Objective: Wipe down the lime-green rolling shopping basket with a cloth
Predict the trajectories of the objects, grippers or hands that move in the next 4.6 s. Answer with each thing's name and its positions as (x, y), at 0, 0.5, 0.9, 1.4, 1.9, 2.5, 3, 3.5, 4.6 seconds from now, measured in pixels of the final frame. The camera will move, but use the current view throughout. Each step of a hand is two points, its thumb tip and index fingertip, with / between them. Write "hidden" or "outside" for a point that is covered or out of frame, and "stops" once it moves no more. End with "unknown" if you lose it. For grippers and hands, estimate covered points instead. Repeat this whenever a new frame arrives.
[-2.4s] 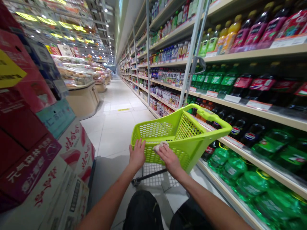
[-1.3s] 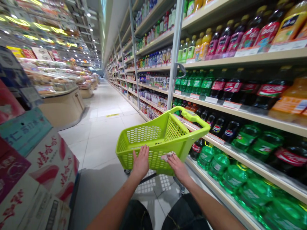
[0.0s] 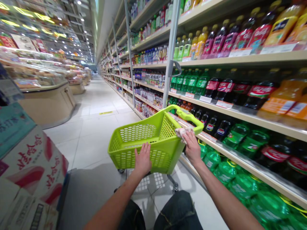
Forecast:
lime-green rolling shopping basket: (151, 139) (153, 141) (153, 141) (156, 140) (159, 143) (160, 143) (156, 143) (155, 142) (145, 137)
small whitish cloth: (182, 132) (178, 137) (160, 135) (139, 146) (120, 153) (130, 163) (169, 135) (171, 134) (151, 136)
left hand: (147, 161)/(150, 145) (147, 162)/(150, 145) (133, 163)/(136, 148) (118, 167)/(121, 150) (109, 170)/(113, 154) (107, 170)/(114, 155) (116, 163)/(121, 151) (123, 162)/(128, 149) (131, 169)/(131, 154)
right hand: (186, 145)/(181, 138) (182, 146)/(175, 140) (165, 149)/(158, 143) (144, 158)/(138, 155) (125, 164)/(119, 161) (126, 170)/(123, 168) (170, 141)/(165, 137) (176, 139)/(169, 136) (151, 144)/(145, 142)

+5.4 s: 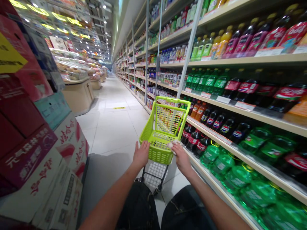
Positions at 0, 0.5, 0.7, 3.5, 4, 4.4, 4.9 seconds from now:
small whitish cloth: (173, 146) (178, 144) (163, 145) (176, 151) (154, 149) (156, 150) (171, 155)
left hand: (148, 153)/(151, 144) (152, 153)/(156, 145) (155, 155)/(159, 145) unknown
right hand: (175, 154)/(169, 149) (178, 152)/(171, 145) (166, 154)/(160, 146) (181, 161)/(176, 153) (162, 159)/(155, 154) (162, 162)/(156, 157) (175, 161)/(169, 157)

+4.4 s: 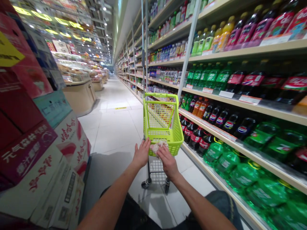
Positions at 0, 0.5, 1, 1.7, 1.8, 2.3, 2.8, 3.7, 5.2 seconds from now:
lime-green rolling shopping basket: (162, 125) (162, 126) (164, 128) (164, 128) (166, 129) (165, 127) (166, 128) (166, 129) (167, 130)
small whitish cloth: (156, 148) (173, 153) (173, 165) (157, 151) (160, 158) (177, 141) (181, 140) (175, 143) (161, 146)
left hand: (144, 153)/(151, 142) (143, 152)/(150, 142) (146, 153)/(152, 142) (146, 152)/(152, 143) (146, 152)/(153, 143) (148, 151)/(153, 143) (153, 152)/(157, 143) (153, 154)/(158, 145) (159, 148)/(162, 146)
right hand: (163, 160)/(157, 155) (177, 159)/(170, 155) (176, 162)/(170, 159) (157, 159)/(153, 156) (158, 161)/(153, 159) (179, 146)/(175, 142) (183, 146)/(178, 141) (179, 150)/(173, 144) (179, 159)/(175, 145)

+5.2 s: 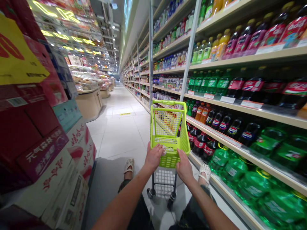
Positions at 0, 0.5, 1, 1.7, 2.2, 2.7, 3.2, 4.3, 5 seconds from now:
lime-green rolling shopping basket: (169, 134) (170, 134) (166, 133) (156, 136) (156, 137) stops
small whitish cloth: (163, 150) (165, 153) (178, 156) (160, 141) (145, 133) (135, 125) (137, 126) (159, 137) (158, 137)
left hand: (161, 152)/(164, 150) (165, 152)/(163, 154) (176, 156)/(177, 156) (160, 144)/(162, 143) (144, 135)/(146, 134) (134, 125)/(134, 126) (137, 129)/(138, 126) (158, 139)/(160, 137) (157, 138)/(159, 136)
right hand: (180, 163)/(177, 149) (184, 163)/(180, 151) (184, 154)/(180, 151) (179, 158)/(176, 155) (183, 158)/(180, 154) (183, 155)/(180, 145) (185, 157)/(182, 147) (186, 158)/(182, 146) (187, 158)/(183, 146)

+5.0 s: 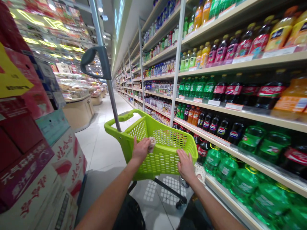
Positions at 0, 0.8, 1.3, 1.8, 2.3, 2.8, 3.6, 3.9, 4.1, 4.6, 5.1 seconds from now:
small whitish cloth: (152, 144) (164, 147) (179, 148) (181, 153) (190, 151) (192, 151) (184, 149) (162, 148) (179, 149) (135, 142) (118, 112)
left hand: (150, 145)/(153, 142) (146, 150)/(149, 140) (149, 152)/(151, 140) (148, 153)/(149, 140) (152, 154)/(152, 140) (152, 154)/(152, 140) (151, 156)/(152, 142) (146, 152)/(147, 140) (117, 139)/(118, 128) (114, 143)/(122, 130) (112, 145)/(122, 130)
right hand: (181, 162)/(176, 151) (167, 152)/(162, 146) (181, 155)/(178, 146) (185, 152)/(180, 145) (193, 157)/(186, 145) (195, 153)/(189, 144) (187, 154)/(182, 146) (167, 152)/(161, 145) (182, 154)/(176, 144) (136, 143)/(130, 137) (125, 120)/(114, 115)

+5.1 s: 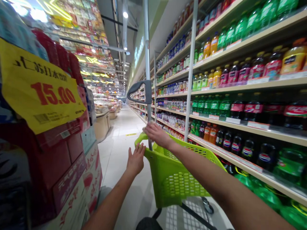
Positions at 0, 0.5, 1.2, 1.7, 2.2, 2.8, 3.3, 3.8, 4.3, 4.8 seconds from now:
lime-green rolling shopping basket: (178, 167) (175, 168) (179, 165) (178, 165) (178, 165) (176, 162) (176, 161) (174, 160) stops
small whitish cloth: (146, 130) (146, 120) (153, 166) (160, 170) (173, 177) (186, 172) (193, 169) (201, 169) (218, 175) (209, 173)
left hand: (138, 160)/(145, 146) (137, 160)/(145, 147) (139, 160)/(145, 147) (139, 161)/(145, 147) (159, 167)/(163, 156) (166, 168)/(170, 158) (174, 170)/(178, 160) (178, 174)/(182, 162) (179, 176)/(182, 164) unknown
right hand: (151, 137)/(143, 132) (151, 128)/(143, 124) (151, 181)/(147, 177) (159, 179)/(154, 175) (171, 184)/(165, 180) (188, 180)/(181, 173) (196, 179)/(188, 172) (207, 181)/(198, 173) (225, 186)/(215, 173) (217, 186)/(207, 175)

